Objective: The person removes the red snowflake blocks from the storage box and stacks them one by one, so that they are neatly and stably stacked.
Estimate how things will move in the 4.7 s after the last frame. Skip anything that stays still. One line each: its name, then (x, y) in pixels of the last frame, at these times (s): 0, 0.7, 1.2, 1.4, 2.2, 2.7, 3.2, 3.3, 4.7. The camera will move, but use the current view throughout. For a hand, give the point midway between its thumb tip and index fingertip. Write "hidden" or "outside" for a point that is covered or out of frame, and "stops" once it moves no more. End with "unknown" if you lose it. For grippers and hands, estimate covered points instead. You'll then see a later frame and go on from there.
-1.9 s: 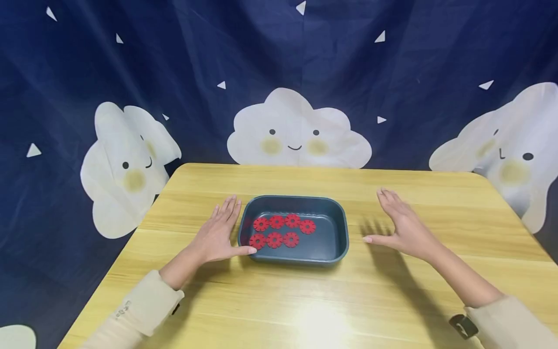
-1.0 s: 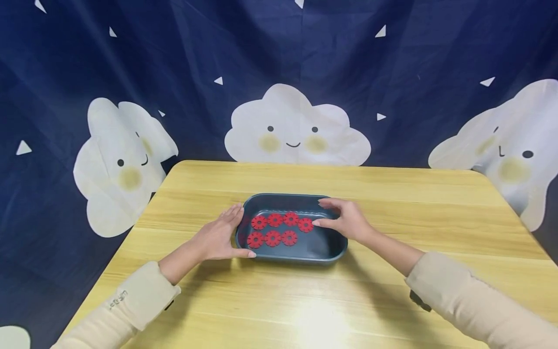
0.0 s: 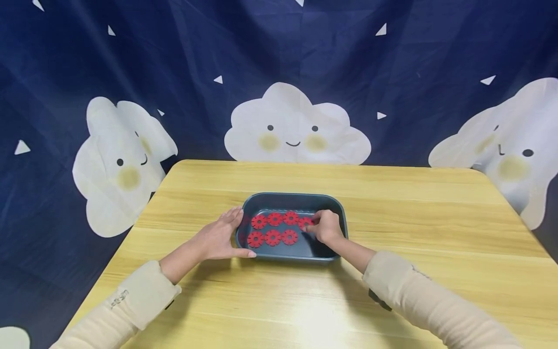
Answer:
red snowflake block: (306, 224) (306, 223) (306, 224) (305, 225) (307, 228) (312, 225) (321, 222) (324, 221) (381, 231)
right hand: (307, 226) (308, 231) (308, 230) (309, 231) (309, 232) (314, 225) (324, 223) (327, 223) (386, 236)

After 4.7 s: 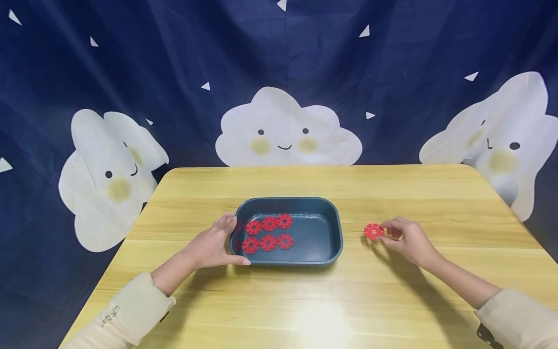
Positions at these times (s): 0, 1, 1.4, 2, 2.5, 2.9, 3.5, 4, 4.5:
right hand: (380, 235) (376, 242) (382, 233) (365, 221) (330, 219) (304, 226) (285, 232) (286, 240) (287, 247)

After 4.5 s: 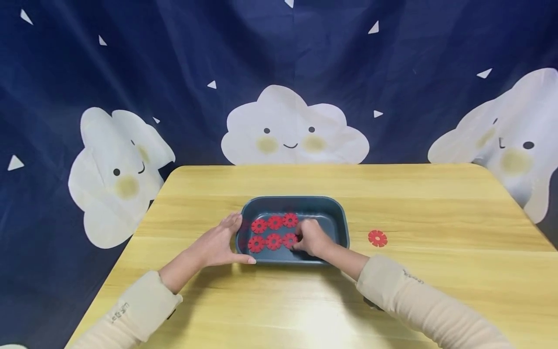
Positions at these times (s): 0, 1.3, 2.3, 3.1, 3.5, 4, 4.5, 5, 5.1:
red snowflake block: (291, 241) (300, 234) (324, 225) (362, 226) (372, 230) (376, 236) stops
right hand: (293, 246) (301, 235) (328, 228) (367, 230) (378, 235) (382, 240) stops

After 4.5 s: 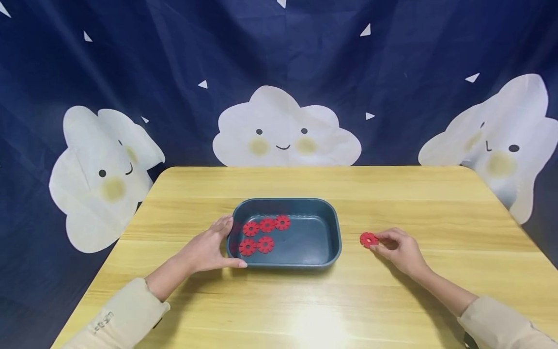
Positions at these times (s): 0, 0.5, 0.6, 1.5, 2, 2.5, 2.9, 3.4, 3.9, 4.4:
right hand: (374, 245) (374, 245) (375, 245) (375, 245) (374, 245) (379, 234) (375, 208) (346, 196) (310, 200) (287, 220)

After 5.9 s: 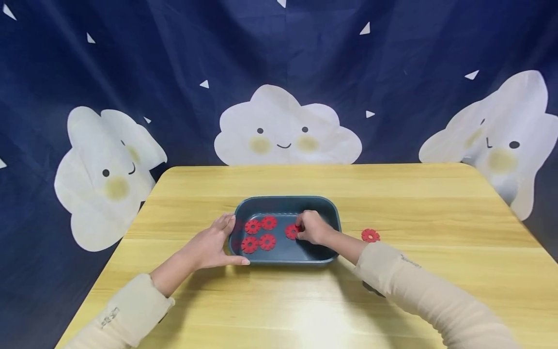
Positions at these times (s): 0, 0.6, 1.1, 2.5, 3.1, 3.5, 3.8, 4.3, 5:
red snowflake block: (293, 232) (298, 234) (305, 227) (370, 234) stops
right hand: (296, 233) (299, 234) (308, 228) (375, 239) stops

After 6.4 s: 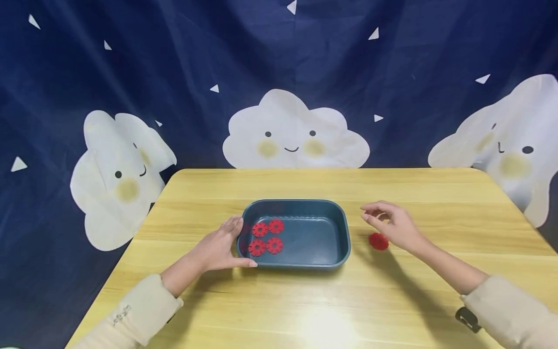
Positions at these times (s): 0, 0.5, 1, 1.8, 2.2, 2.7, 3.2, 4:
red snowflake block: (275, 245) (275, 245) (275, 245) (275, 245) (275, 245) (278, 244) (288, 246) (314, 241)
right hand: (361, 214) (326, 219) (299, 232) (276, 243) (277, 244) (280, 245) (291, 246) (316, 240)

